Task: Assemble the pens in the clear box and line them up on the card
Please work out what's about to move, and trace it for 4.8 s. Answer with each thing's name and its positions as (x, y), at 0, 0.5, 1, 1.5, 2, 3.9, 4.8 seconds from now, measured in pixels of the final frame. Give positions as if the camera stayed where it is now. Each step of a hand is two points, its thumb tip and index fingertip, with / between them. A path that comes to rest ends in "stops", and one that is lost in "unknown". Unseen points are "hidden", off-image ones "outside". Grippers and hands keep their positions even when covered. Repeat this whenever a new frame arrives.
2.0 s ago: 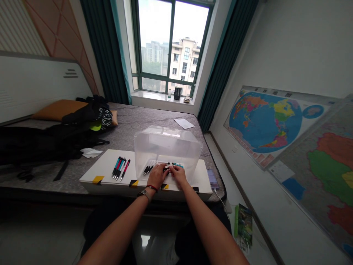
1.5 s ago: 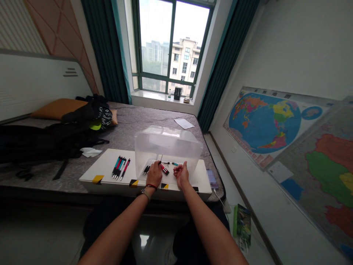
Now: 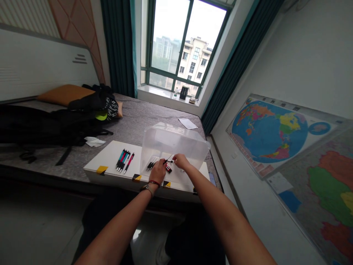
right hand: (176, 162)/(172, 161) (177, 162)/(173, 162) (179, 162)/(176, 162) (173, 163)/(171, 161) (174, 162)/(171, 162) (179, 164)/(180, 161) (180, 167)/(181, 163)

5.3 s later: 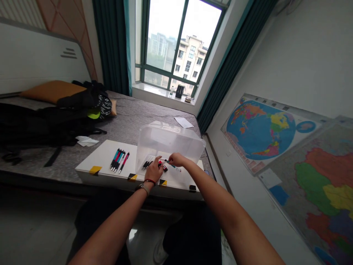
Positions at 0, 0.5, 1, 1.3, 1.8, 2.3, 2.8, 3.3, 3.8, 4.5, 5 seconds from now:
teal pen barrel: (168, 162) (168, 157) (164, 155) stops
right hand: (170, 164)/(169, 164) (174, 154)/(173, 154) (175, 149)/(175, 151) (172, 160)/(173, 159) unknown

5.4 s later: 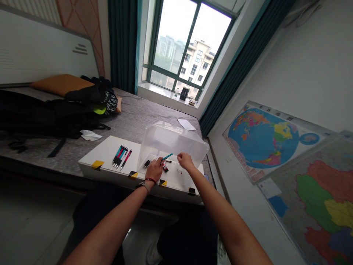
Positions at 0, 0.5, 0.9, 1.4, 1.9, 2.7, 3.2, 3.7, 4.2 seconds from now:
teal pen barrel: (168, 156) (169, 155) (168, 156) (169, 156) (168, 156) (169, 157) (168, 157) (177, 157) (175, 162)
right hand: (178, 157)/(177, 157) (175, 161)/(174, 160) (172, 163)/(171, 163) (180, 153)/(178, 156) (179, 162)/(177, 163) (177, 153)/(176, 153) (174, 156)/(173, 154) (176, 159)/(174, 158) (177, 164)/(176, 162)

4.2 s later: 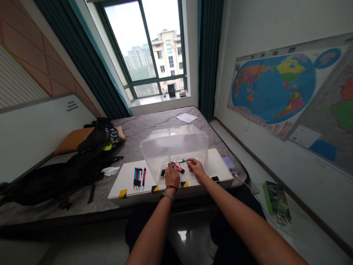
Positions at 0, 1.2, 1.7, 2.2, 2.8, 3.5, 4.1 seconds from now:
left hand: (175, 167)/(175, 163) (177, 168)/(179, 164) stops

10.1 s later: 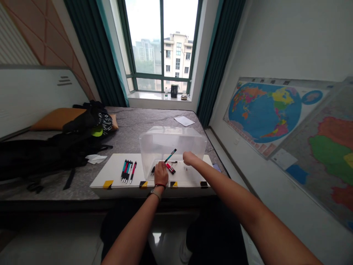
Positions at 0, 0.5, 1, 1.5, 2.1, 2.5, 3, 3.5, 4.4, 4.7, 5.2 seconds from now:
teal pen barrel: (170, 155) (170, 156) (169, 156) (170, 156) (171, 157) (171, 157) (172, 157) (173, 159) (174, 163) (175, 165) (177, 165)
left hand: (163, 164)/(166, 166) (163, 164)/(166, 166) (163, 164)/(165, 165) (163, 164)/(165, 166) (163, 164)/(166, 165) (163, 164)/(166, 165) (164, 165)/(167, 163) (166, 166)/(167, 163) (168, 166)/(170, 162) (168, 167)/(170, 162) (171, 167)/(172, 165)
right hand: (180, 158)/(181, 157) (186, 165)/(182, 163) (178, 155)/(176, 154) (180, 151)/(179, 148) (181, 151)/(179, 148) (181, 151)/(180, 148) (179, 150)/(179, 150) (181, 153)/(182, 156) (183, 158)/(182, 166) stops

